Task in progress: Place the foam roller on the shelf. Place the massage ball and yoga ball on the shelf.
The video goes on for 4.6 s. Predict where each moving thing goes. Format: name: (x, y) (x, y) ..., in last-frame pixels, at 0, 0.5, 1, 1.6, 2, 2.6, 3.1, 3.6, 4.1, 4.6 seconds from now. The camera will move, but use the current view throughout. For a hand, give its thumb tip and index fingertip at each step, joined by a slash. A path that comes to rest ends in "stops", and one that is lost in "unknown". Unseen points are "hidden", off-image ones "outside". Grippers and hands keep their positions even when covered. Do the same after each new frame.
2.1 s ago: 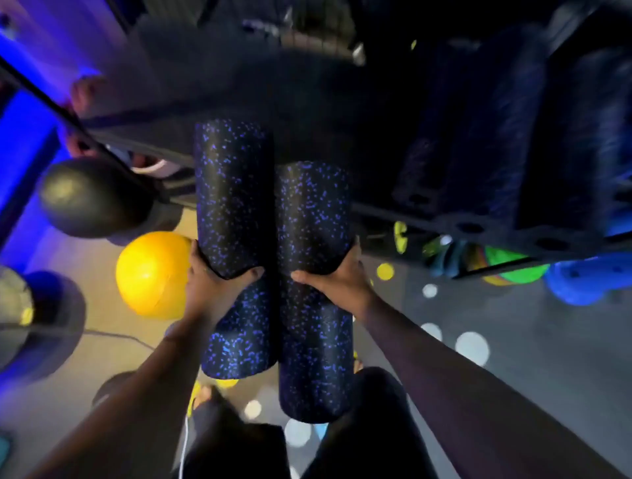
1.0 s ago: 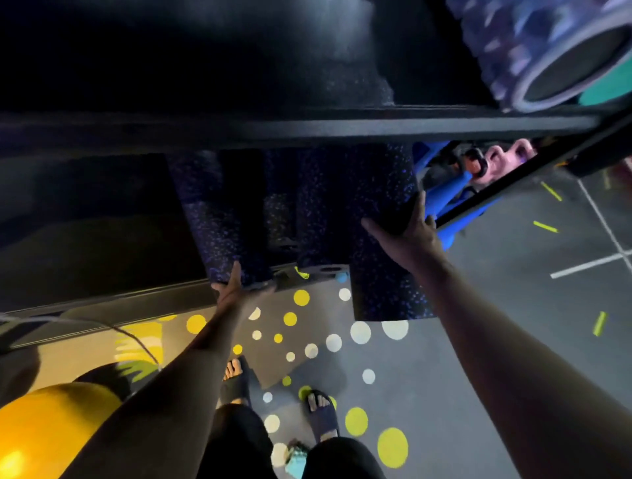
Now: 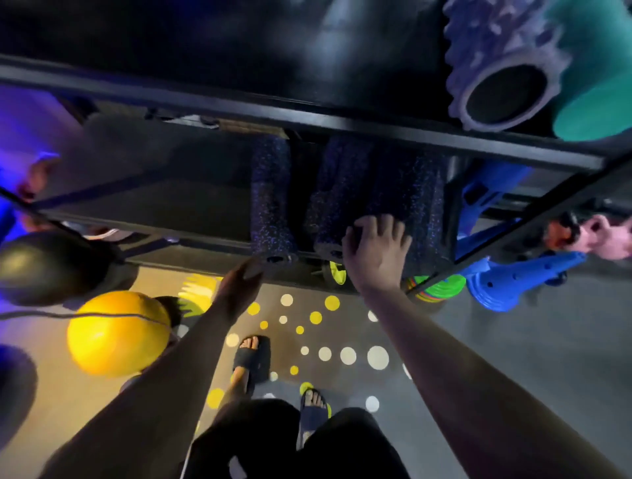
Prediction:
purple and black medicine ball: (68, 467) (68, 467) (68, 467) (68, 467) (68, 467) (51, 471) outside outside outside outside
left hand: (267, 272)/(270, 265) (93, 388)/(60, 381) outside outside outside (17, 454)/(32, 466) outside outside outside outside
right hand: (353, 233)/(361, 232) (186, 334)/(191, 316) outside outside (19, 455)/(33, 457) (48, 437)/(67, 445) outside outside outside outside

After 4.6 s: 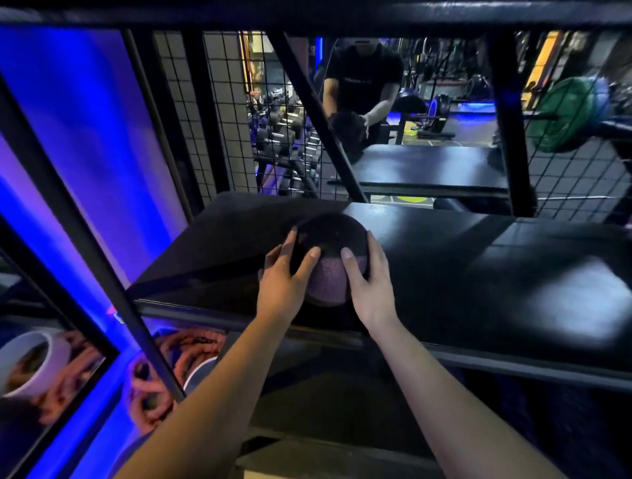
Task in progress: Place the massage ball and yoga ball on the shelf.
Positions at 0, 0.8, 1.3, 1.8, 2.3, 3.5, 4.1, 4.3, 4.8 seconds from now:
large yellow ball: outside outside outside outside outside (241, 389) (256, 367) (250, 370) (245, 390)
left hand: (315, 248)/(292, 226) (207, 374)/(213, 383) outside outside outside (235, 391)/(224, 360) (263, 361)/(263, 335) (267, 385)/(273, 365) outside
right hand: (346, 250)/(369, 232) (305, 396)/(301, 420) outside outside outside (269, 384)/(287, 382) (277, 427)/(286, 419) outside/(317, 477) outside

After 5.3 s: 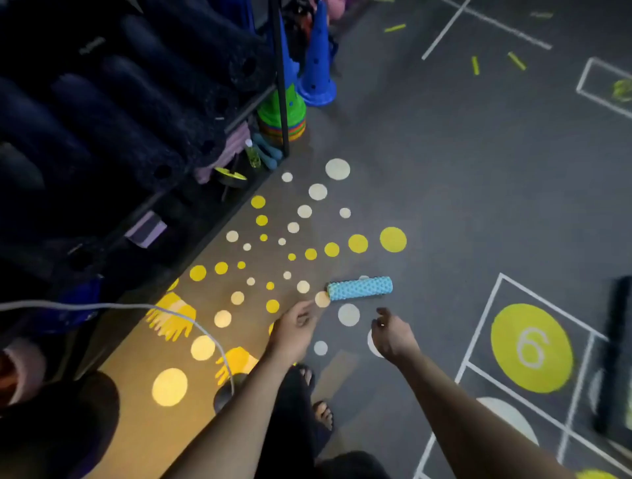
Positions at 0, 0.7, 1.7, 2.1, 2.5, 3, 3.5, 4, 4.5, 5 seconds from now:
black blue-speckled foam roller: (12, 234) (12, 234) (12, 234) (12, 234) (12, 234) (12, 234) (12, 234) (12, 234) (9, 226) (59, 194)
black blue-speckled foam roller: (44, 161) (44, 161) (44, 161) (44, 161) (44, 161) (44, 161) (44, 161) (44, 161) (22, 139) (7, 120)
light blue spiky foam roller: (359, 288) (360, 286) (224, 57) outside outside outside stops
left hand: (314, 318)/(317, 304) (340, 273)/(340, 270) (211, 49)/(218, 51) outside outside (44, 176)/(54, 175) (23, 417)/(28, 403) outside (58, 225)/outside (92, 200)/(31, 212)
right hand: (377, 323)/(377, 314) (365, 281)/(362, 268) (239, 48)/(231, 27) outside outside outside (67, 284)/(57, 284) (49, 205)/(51, 195) (24, 189)/(78, 156) (8, 126)/(30, 134)

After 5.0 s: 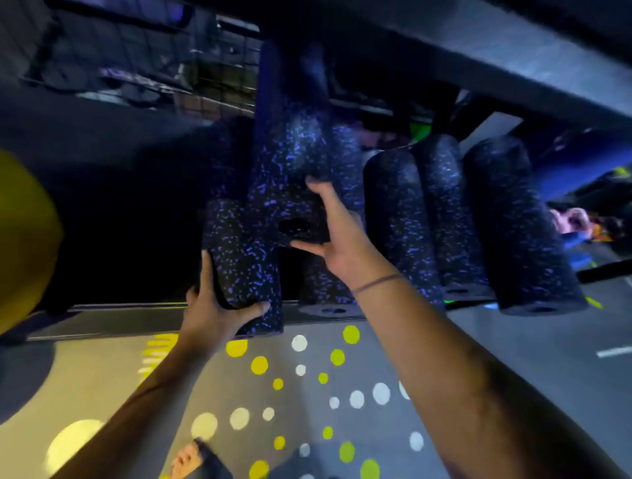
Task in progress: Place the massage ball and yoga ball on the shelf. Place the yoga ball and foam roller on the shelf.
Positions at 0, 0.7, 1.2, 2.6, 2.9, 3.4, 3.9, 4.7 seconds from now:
black blue-speckled foam roller: (240, 232) (327, 205) (420, 190) hidden hidden hidden hidden hidden
black blue-speckled foam roller: (291, 148) (487, 205) (504, 214) hidden hidden hidden hidden hidden
left hand: (271, 309)/(202, 249) (369, 278)/(323, 213) (454, 263)/(435, 168) outside outside outside outside outside
right hand: (303, 187)/(302, 196) (500, 272)/(545, 267) (509, 275)/(559, 278) outside outside outside outside outside

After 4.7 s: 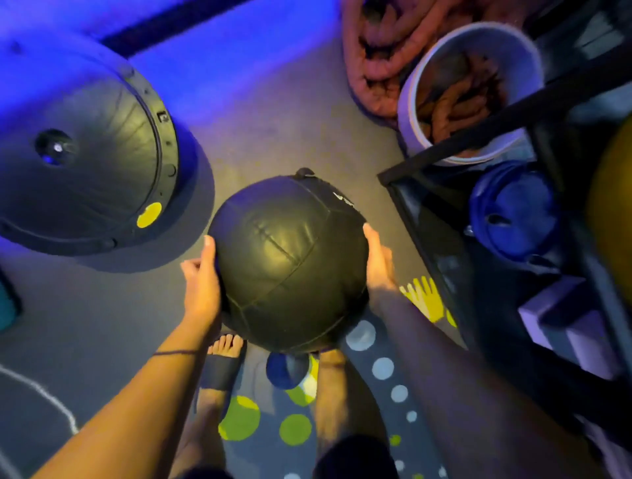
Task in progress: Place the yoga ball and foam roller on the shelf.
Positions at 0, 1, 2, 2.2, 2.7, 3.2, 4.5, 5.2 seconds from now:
large black ball: (289, 263) outside outside stops
small dark blue ball: (287, 369) (287, 369) (287, 369) (287, 369) (287, 364) (343, 476) hidden hidden
right hand: (368, 228)/(361, 248) outside outside (446, 472)/(468, 459) (283, 358)/(299, 354) outside/(380, 464) unknown

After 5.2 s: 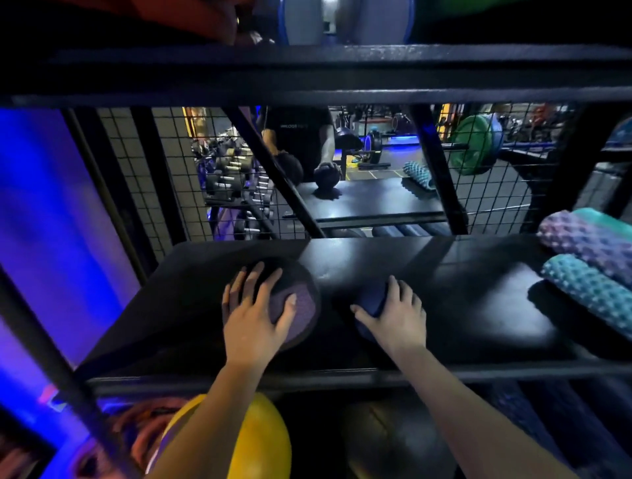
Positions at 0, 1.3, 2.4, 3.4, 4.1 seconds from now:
purple and black medicine ball: (275, 303) (170, 323) (189, 322) hidden hidden
light blue spiky foam roller: (592, 291) (592, 291) (592, 291) outside outside
small dark blue ball: (379, 310) (277, 326) (282, 327) hidden hidden
lavender knobby foam roller: (590, 245) (590, 245) (590, 245) outside (628, 275)
left hand: (288, 297)/(274, 274) (178, 297)/(167, 275) (236, 296)/(215, 263) outside outside
right hand: (349, 308)/(394, 281) (239, 336)/(291, 297) (308, 356)/(336, 318) outside outside

